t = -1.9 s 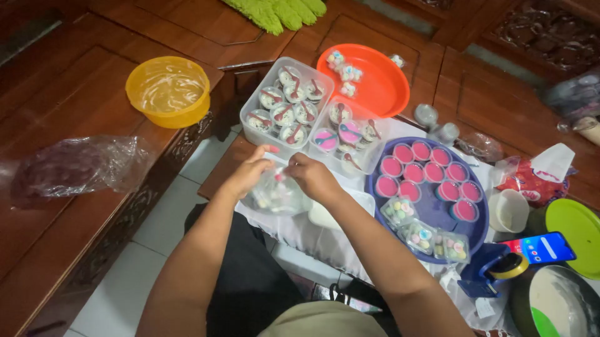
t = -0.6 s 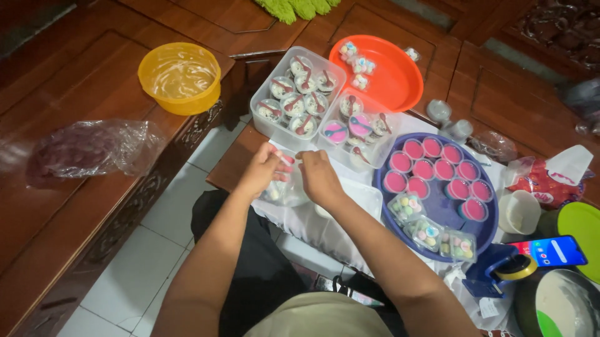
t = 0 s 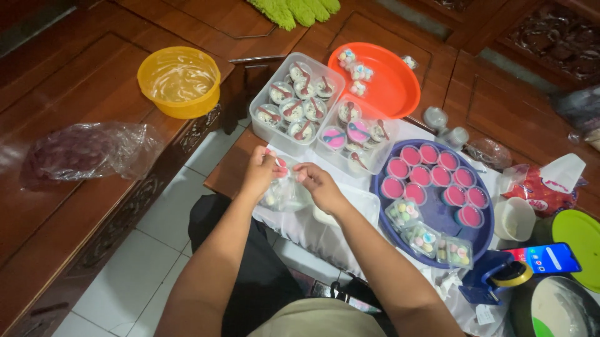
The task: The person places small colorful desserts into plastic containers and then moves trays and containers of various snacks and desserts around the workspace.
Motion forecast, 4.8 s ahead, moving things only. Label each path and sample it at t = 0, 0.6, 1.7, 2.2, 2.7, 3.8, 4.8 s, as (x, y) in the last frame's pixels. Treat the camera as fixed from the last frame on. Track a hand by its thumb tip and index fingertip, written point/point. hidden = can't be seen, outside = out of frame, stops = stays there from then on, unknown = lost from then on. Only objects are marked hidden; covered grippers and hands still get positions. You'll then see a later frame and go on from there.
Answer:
clear plastic bag of dessert boxes: (284, 190) (283, 190) (285, 189) (277, 192) (275, 194) (282, 194) (270, 196)
left hand: (271, 152)/(272, 154) (283, 158)/(286, 157) (291, 165)/(292, 164) (286, 164)/(286, 162) (289, 145)/(289, 147) (284, 175)/(286, 173) (278, 174)/(281, 170)
right hand: (299, 178)/(300, 184) (299, 164)/(294, 158) (306, 163)/(303, 157) (286, 165)/(284, 161) (285, 170)/(281, 171) (291, 174)/(289, 171) (282, 174)/(287, 176)

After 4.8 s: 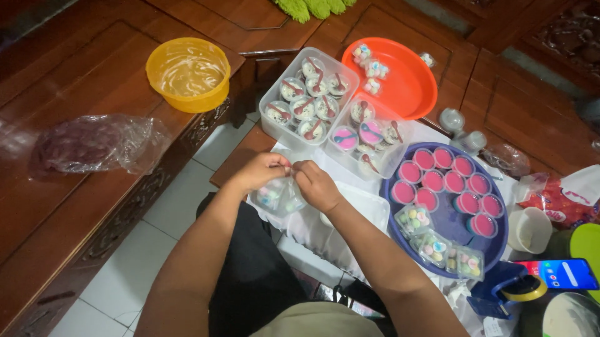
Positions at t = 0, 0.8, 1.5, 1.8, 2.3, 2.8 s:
clear plastic bag of dessert boxes: (279, 194) (280, 193) (277, 193) (277, 192) (280, 190) (266, 172)
left hand: (287, 171)/(291, 167) (285, 169)/(281, 167) (295, 170)/(289, 173) (304, 173)/(294, 174) (297, 170)/(288, 170) (278, 145)/(272, 145)
right hand: (292, 172)/(297, 174) (299, 184)/(301, 189) (299, 190)/(299, 191) (299, 192)/(299, 193) (300, 191)/(302, 194) (287, 168)/(288, 162)

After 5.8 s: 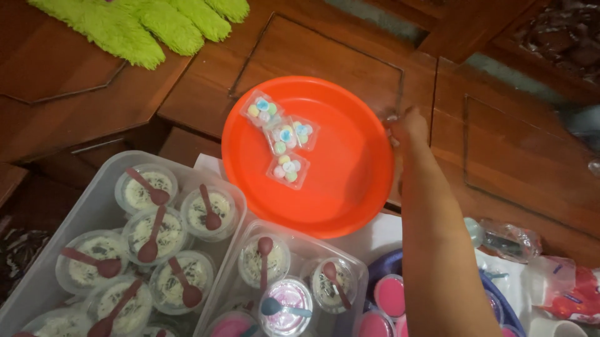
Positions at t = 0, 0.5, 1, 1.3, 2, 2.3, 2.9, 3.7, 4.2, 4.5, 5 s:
round orange tray: (307, 155) (307, 155) (315, 155) (345, 152) outside outside outside outside outside outside outside
small clear box of pastel desserts: (392, 126) (364, 175) (352, 208) (352, 208) (352, 208) (352, 208) outside outside outside outside outside
small clear box of pastel desserts: (302, 133) (302, 133) (302, 133) (302, 133) (302, 133) (302, 133) (302, 133) outside outside hidden hidden
small clear box of pastel desserts: (288, 169) (288, 169) (288, 169) (288, 169) (288, 169) (288, 169) (288, 169) (288, 169) outside hidden hidden
right hand: (388, 123)/(399, 124) (349, 151)/(358, 141) (356, 179)/(363, 167) (386, 178)/(387, 165) outside/(437, 317) outside outside outside outside outside outside

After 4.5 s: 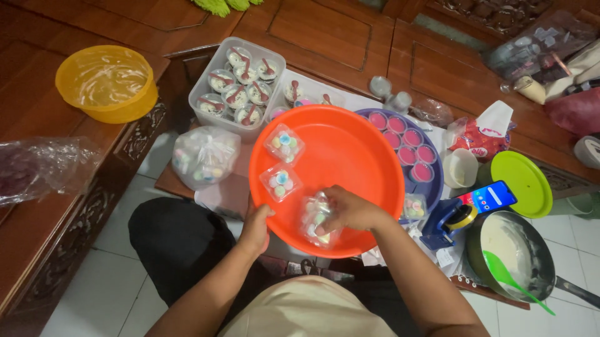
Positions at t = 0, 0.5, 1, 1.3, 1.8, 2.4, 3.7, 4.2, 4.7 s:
round orange tray: (326, 181) (311, 172) (188, 129) (144, 122) (151, 124) (159, 123) (206, 132) (311, 163) (311, 159)
small clear box of pastel desserts: (319, 218) (325, 190) (338, 148) (272, 160) (264, 168) hidden hidden hidden hidden
stacked clear boxes of pastel desserts: (284, 143) (284, 143) (284, 143) (284, 143) (284, 143) (284, 143) (284, 143) (258, 120) (297, 115)
left hand: (275, 212)/(267, 184) (255, 206)/(246, 183) (143, 190)/(127, 171) (103, 198)/(90, 173) (106, 197)/(98, 170) (111, 195)/(101, 166) (154, 188)/(140, 158) (250, 191)/(241, 163) (255, 190)/(243, 161)
right hand: (320, 233)/(320, 198) (330, 193)/(325, 169) (341, 139)/(332, 137) (272, 149)/(280, 146) (257, 157)/(272, 143) (257, 141)/(268, 131) (317, 98)/(319, 93) (253, 122)/(268, 122) (299, 117)/(303, 112)

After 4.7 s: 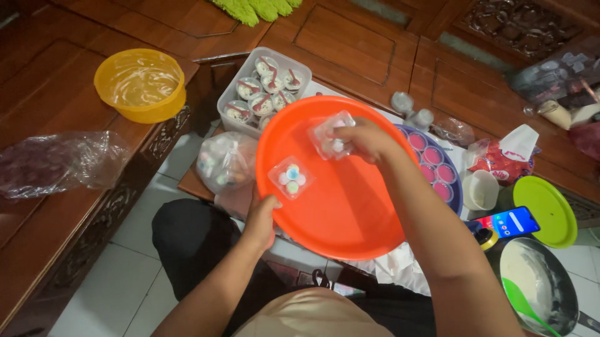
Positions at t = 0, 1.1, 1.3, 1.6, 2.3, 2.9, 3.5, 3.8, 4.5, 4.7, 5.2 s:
round orange tray: (337, 177) (240, 116) (170, 106) (146, 112) (169, 115) (199, 116) (203, 117) (291, 104) (371, 56) (363, 63) (358, 61)
small clear box of pastel desserts with blue label: (292, 177) (341, 140) hidden hidden hidden hidden hidden hidden hidden hidden hidden
stacked clear boxes of pastel desserts: (333, 136) (333, 132) (321, 165) (272, 198) (269, 185) (274, 191) stops
left hand: (280, 206)/(269, 174) (212, 172)/(183, 150) (152, 170)/(128, 158) (123, 181)/(109, 162) (144, 191)/(130, 175) (171, 185)/(156, 165) (175, 180)/(162, 162) (253, 154)/(234, 133) (313, 120)/(293, 102) (307, 126)/(293, 105) (307, 133)/(294, 112)
right hand: (329, 135)/(333, 130) (348, 117)/(330, 99) (321, 156)/(321, 140) (263, 184)/(286, 181) (265, 186)/(289, 176) (288, 182)/(297, 183) (308, 165)/(309, 169) (367, 155)/(370, 145) (383, 100)/(383, 97) (377, 100)/(378, 98) (396, 105)/(403, 100)

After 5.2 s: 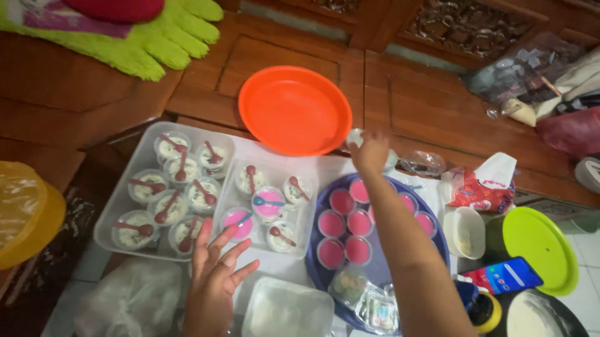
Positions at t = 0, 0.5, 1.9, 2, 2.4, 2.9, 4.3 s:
purple tray of pink pudding cups: (377, 251) (377, 251) (371, 242) (370, 242) (368, 245) (369, 247) (397, 229)
left hand: (228, 262)/(210, 222) (248, 266)/(232, 223) (334, 244)/(314, 240) (331, 243)/(312, 241) (320, 240)/(308, 243) (322, 237)/(316, 241) (357, 234)/(330, 228)
right hand: (352, 146)/(360, 137) (405, 164)/(405, 155) (432, 246)/(438, 244) (429, 248)/(435, 247) (435, 255)/(436, 253) (438, 250)/(443, 250) (469, 223)/(474, 222)

